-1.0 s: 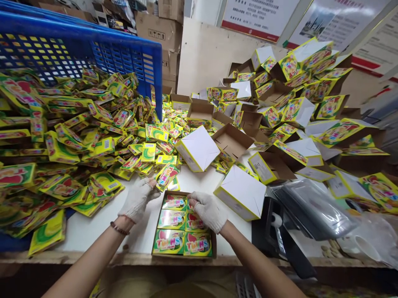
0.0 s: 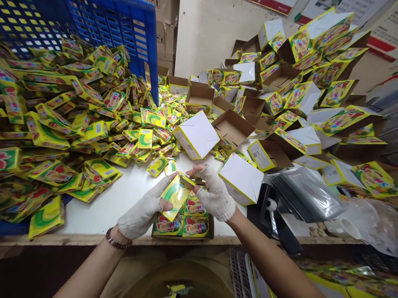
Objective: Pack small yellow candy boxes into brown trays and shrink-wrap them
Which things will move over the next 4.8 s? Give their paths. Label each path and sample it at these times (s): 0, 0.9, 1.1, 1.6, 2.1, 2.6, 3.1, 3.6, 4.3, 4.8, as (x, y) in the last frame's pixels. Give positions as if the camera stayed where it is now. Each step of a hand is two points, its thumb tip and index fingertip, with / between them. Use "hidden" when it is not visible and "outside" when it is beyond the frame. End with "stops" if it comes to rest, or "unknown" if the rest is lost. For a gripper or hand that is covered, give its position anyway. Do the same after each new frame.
small yellow candy box: (176, 195) (175, 203) (190, 181) (183, 190) (179, 201) (163, 226) (169, 226) stops
small yellow candy box: (157, 166) (157, 166) (158, 163) (178, 197) hidden hidden hidden hidden hidden hidden
small yellow candy box: (101, 171) (101, 171) (101, 171) (101, 171) (101, 171) (101, 171) (98, 171) (161, 202) (164, 201) (163, 188)
left hand: (173, 204)/(179, 174) (171, 180)/(175, 189) (159, 168)/(156, 168) (182, 211)/(182, 212) (156, 197)/(155, 185) (149, 206)/(158, 197) (103, 177)/(104, 166) (158, 198)/(159, 184) (168, 214)/(171, 210) (164, 185)/(162, 177)
right hand: (191, 185)/(189, 167) (189, 204)/(176, 193) (193, 185)/(191, 177) (180, 194)/(183, 187) (182, 206)/(178, 194) (162, 219)/(166, 220) (171, 204)/(166, 200) (180, 185)/(175, 173) (183, 184)/(183, 179) unknown

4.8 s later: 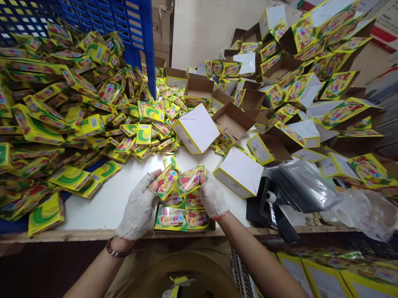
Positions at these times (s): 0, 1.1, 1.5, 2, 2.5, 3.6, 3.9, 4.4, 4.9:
small yellow candy box: (165, 182) (169, 220) stops
small yellow candy box: (70, 178) (70, 178) (126, 178) (175, 178) (170, 182) (169, 183) hidden hidden hidden
small yellow candy box: (89, 185) (89, 185) (89, 185) (89, 185) (89, 185) (88, 182) (174, 179) (170, 182) (173, 181)
left hand: (165, 180)/(163, 172) (159, 202)/(160, 188) (76, 183)/(78, 176) (160, 183)/(159, 172) (172, 205)/(177, 200) (86, 185)/(85, 178) (164, 180)/(159, 168) (162, 183)/(160, 170) (135, 177)/(131, 170)

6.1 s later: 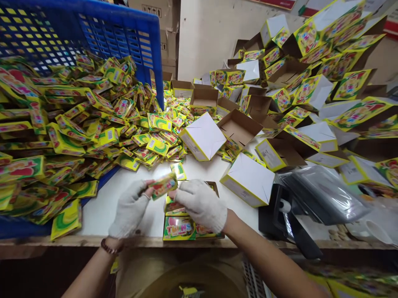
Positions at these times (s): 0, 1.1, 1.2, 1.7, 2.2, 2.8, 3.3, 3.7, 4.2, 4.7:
small yellow candy box: (164, 185) (206, 223) (210, 226) stops
small yellow candy box: hidden hidden hidden hidden hidden hidden (155, 159) (156, 161) (196, 176) (210, 186)
left hand: (154, 186)/(154, 181) (183, 234)/(194, 227) (183, 234)/(194, 227) (176, 214)/(182, 204) (163, 148)/(158, 143) (162, 164)/(156, 159) (154, 165)/(153, 166) (159, 173)/(158, 170) (190, 173)/(182, 166) (191, 196)/(191, 186)

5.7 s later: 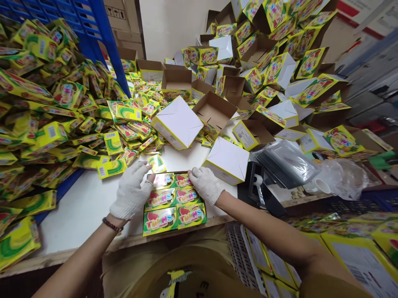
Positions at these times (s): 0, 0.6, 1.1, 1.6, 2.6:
small yellow candy box: (112, 169) (104, 170) (173, 175) (189, 192) (189, 196)
small yellow candy box: (129, 156) (129, 156) (129, 156) (131, 160) (186, 164)
left hand: (158, 176)/(158, 170) (140, 172)/(142, 168) (173, 183)/(178, 172) (142, 163)/(137, 160) (170, 180)/(169, 169)
right hand: (192, 179)/(188, 173) (194, 187)/(192, 187) (177, 176)/(176, 152) (191, 189)/(186, 186) (189, 167)/(182, 159)

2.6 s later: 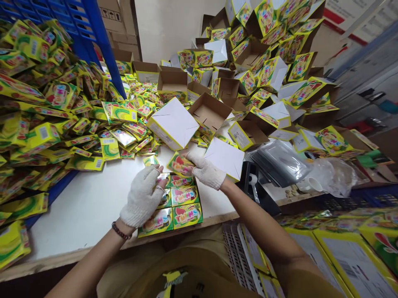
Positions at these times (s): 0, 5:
small yellow candy box: (182, 164) (183, 177)
right hand: (185, 167)/(178, 159) (281, 146)/(283, 141)

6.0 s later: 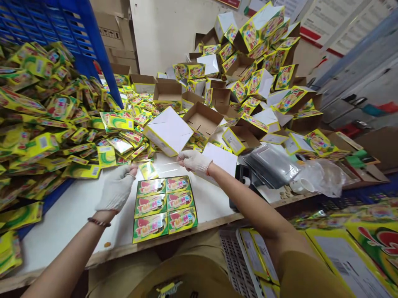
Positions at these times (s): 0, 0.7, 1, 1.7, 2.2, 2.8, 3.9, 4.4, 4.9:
brown cardboard tray: (165, 207) (165, 207) (165, 207) (165, 207) (165, 207) (165, 207) (164, 202) (175, 189) (175, 190)
clear plastic sheet: (159, 168) (166, 207) (165, 205) (164, 203) (165, 203) (165, 204) (163, 200) (174, 187) (173, 188)
left hand: (137, 169)/(137, 172) (178, 192)/(180, 186) (192, 199)/(194, 185) (194, 198)/(193, 184) (196, 198)/(194, 184) (196, 215)/(194, 185) (149, 237)/(167, 220) (172, 214)/(181, 206) (168, 217)/(172, 219)
right hand: (181, 165)/(180, 164) (188, 185)/(183, 176) (196, 220)/(192, 217) (256, 196)/(253, 200) (252, 213)/(253, 223) (198, 202)/(204, 204) (263, 200)/(259, 203) (254, 199)/(254, 204) (249, 216)/(251, 225)

